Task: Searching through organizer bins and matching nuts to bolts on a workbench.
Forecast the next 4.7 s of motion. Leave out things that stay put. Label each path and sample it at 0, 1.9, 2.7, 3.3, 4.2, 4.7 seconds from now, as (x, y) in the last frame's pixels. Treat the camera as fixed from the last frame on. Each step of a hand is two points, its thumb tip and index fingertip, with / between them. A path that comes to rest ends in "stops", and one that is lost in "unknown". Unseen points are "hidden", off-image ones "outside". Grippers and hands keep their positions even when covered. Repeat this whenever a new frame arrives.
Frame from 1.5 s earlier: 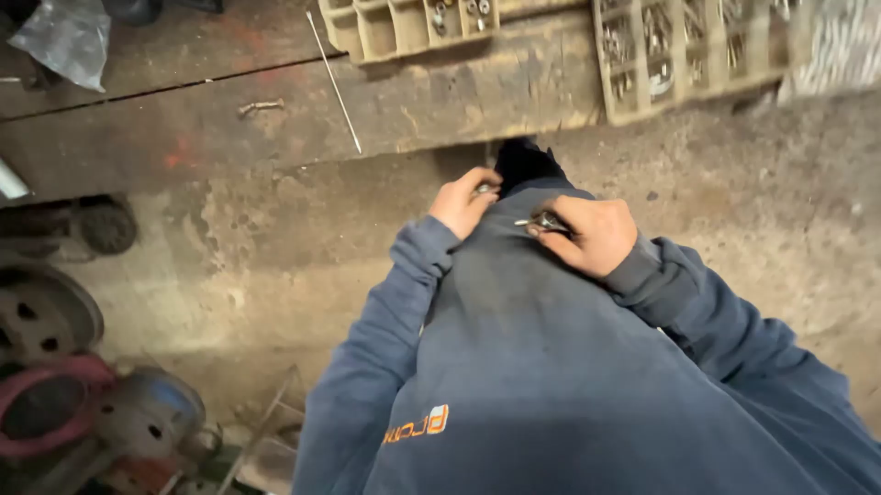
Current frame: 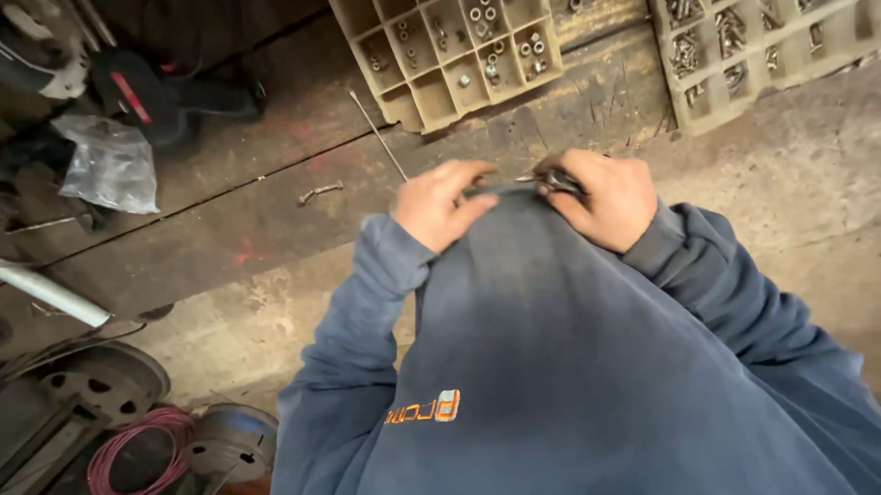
combination wrench: (557, 179) (596, 178) (612, 169) (586, 210) (573, 201) (561, 207)
tarnished bolt: (529, 179) (536, 176) (546, 168) (513, 209) (513, 216) (510, 216)
left hand: (493, 201)/(491, 169) (464, 173)/(471, 163) unknown
right hand: (543, 188)/(546, 172) (541, 202)/(555, 177) (559, 173)/(582, 157) (531, 216)/(549, 200) (539, 220)/(551, 207) (528, 217)/(542, 198)

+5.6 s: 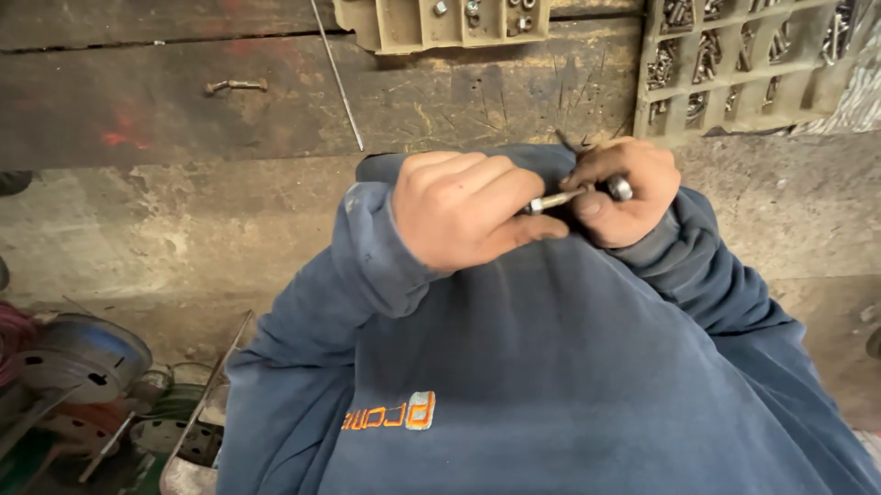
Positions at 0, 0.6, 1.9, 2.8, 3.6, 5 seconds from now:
combination wrench: (617, 184) (625, 181) (558, 188) hidden (620, 62) (620, 62)
tarnished bolt: (556, 199) (567, 193) (517, 179) (497, 97) (526, 90) (526, 90)
silver hex nut: (534, 206) hidden hidden (300, 95) (319, 76) (319, 76)
left hand: (558, 229)/(530, 192) (539, 218)/(531, 186) (499, 165)/(485, 197) (322, 102)/(293, 106) outside outside
right hand: (588, 191)/(580, 178) (566, 194)/(573, 192) (525, 193)/(537, 160) (530, 87)/(558, 70) (711, 90)/(715, 82) (818, 39)/(805, 20)

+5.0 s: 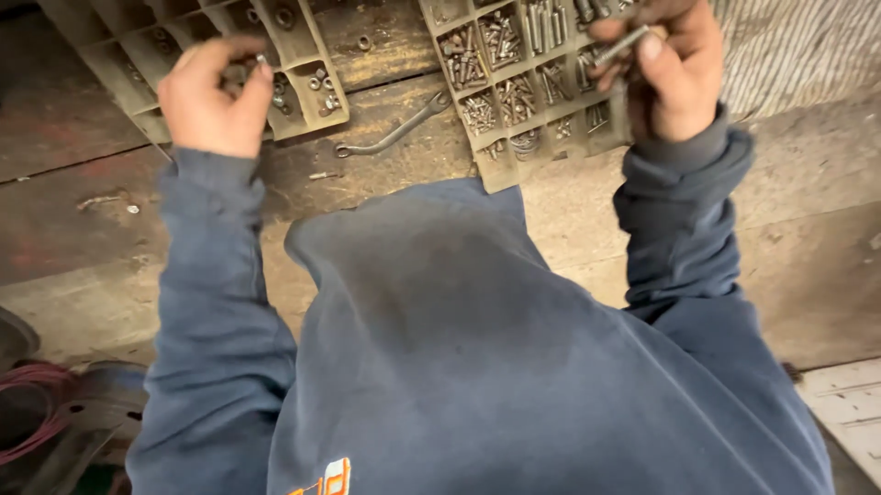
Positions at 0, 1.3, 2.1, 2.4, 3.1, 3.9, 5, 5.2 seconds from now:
silver hex nut: (260, 59) (385, 251) (412, 297) (405, 285) (392, 263) (386, 275) (388, 263) hidden
long silver bolt: (622, 45) (429, 235) hidden hidden (401, 266) (409, 271) (412, 265) (406, 272)
left hand: (253, 80)/(251, 54) (381, 259)/(378, 240) (431, 313)/(399, 287) (402, 283)/(378, 265) (397, 273)/(379, 271) (409, 281)/(387, 259) (404, 272)/(385, 263) (395, 272)/(392, 271)
right hand: (634, 42)/(626, 18) (435, 233)/(442, 219) (443, 274)/(439, 259) (442, 243)/(455, 259) (409, 260)/(399, 242) (409, 276)/(416, 250) (409, 277)/(415, 254) (409, 272)/(409, 254)

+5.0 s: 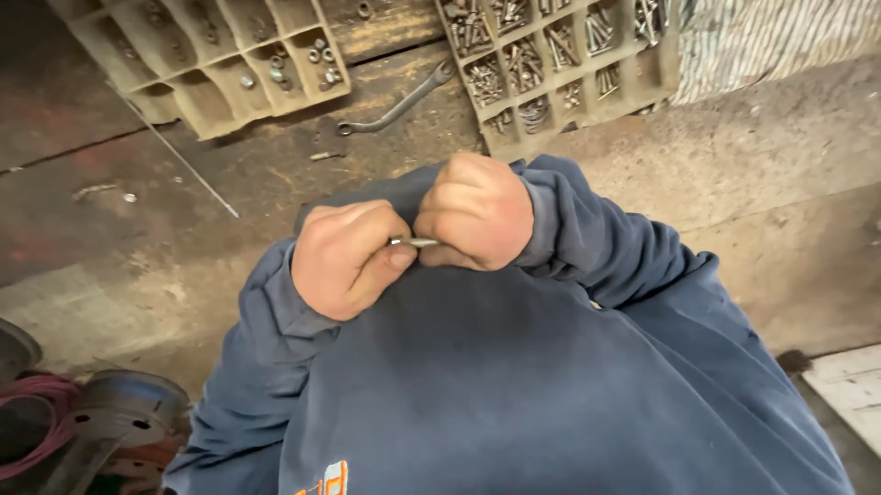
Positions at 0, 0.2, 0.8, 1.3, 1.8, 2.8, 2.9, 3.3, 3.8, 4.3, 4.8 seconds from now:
silver hex nut: (395, 241) hidden hidden hidden (399, 212) (421, 227) (420, 228) (425, 230) hidden hidden hidden
long silver bolt: (420, 242) (414, 249) (507, 64) hidden hidden hidden hidden hidden hidden hidden hidden
left hand: (413, 249)/(393, 241) (404, 250)/(399, 249) (386, 207)/(379, 217) (408, 219)/(399, 219) (408, 227)/(406, 213) (431, 245)/(424, 209) (431, 246)/(422, 210) (429, 244)/(423, 212) (433, 240)/(424, 209) (446, 248)/(421, 222) (430, 240)/(425, 245)
right hand: (417, 255)/(423, 230) (417, 250)/(417, 229) (499, 83)/(514, 71) (536, 42)/outside unknown

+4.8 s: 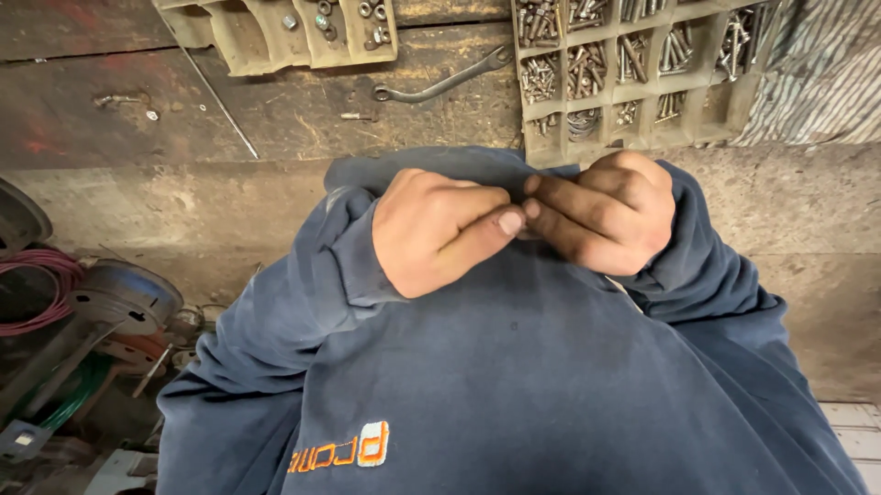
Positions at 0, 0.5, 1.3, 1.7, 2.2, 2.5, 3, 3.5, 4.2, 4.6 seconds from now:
silver hex nut: hidden (516, 218) hidden hidden hidden hidden (489, 156) (499, 160) (493, 151) (488, 154)
long silver bolt: (542, 216) (544, 218) (535, 202) (528, 210) (520, 202) (533, 212) (561, 174) (521, 175) (536, 158) (513, 157)
left hand: (518, 224)/(505, 226) (522, 241)/(503, 219) (526, 217)/(507, 198) (522, 228)/(492, 209) (520, 224)/(504, 201) (519, 229)/(506, 206) (486, 174)/(508, 149) (486, 160)/(510, 141) (484, 163)/(507, 132) (476, 163)/(495, 133)
right hand: (528, 210)/(528, 203) (529, 224)/(558, 204) (547, 188)/(551, 202) (520, 214)/(537, 191) (534, 193)/(531, 216) (520, 211)/(543, 191) (564, 173)/(575, 156) (518, 184)/(528, 166) (533, 172)/(542, 148) (519, 169)/(538, 145)

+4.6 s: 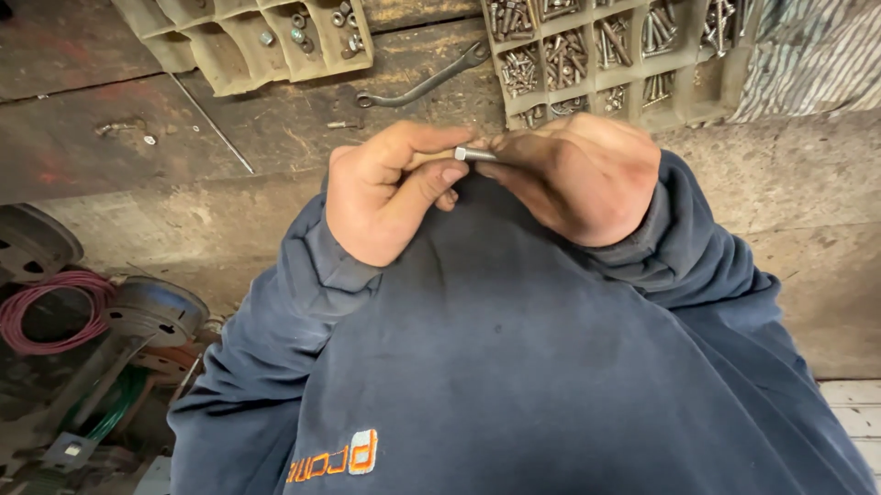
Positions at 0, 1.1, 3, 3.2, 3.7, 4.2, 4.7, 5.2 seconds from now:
silver hex nut: (460, 154) (483, 180) (462, 158) (468, 158) (473, 166) (478, 175) (478, 183) (478, 191)
long silver bolt: (482, 155) (499, 178) hidden (595, 8) stops
long silver bolt: hidden hidden outside (538, 134) (501, 167) (512, 173) (510, 185) (511, 190)
left hand: (448, 164)/(465, 133) (482, 191)/(482, 160) (459, 170)/(460, 141) (463, 171)/(466, 145) (467, 177)/(473, 153) (470, 181)/(473, 162) (482, 190)/(478, 178) (490, 207)/(477, 191)
right hand: (491, 167)/(503, 142) (512, 174)/(529, 173) (635, 17)/(660, 7) (561, 126)/(586, 102) (517, 181)/(531, 159) (521, 178)/(543, 146) (513, 193)/(528, 165) (518, 192)/(534, 175)

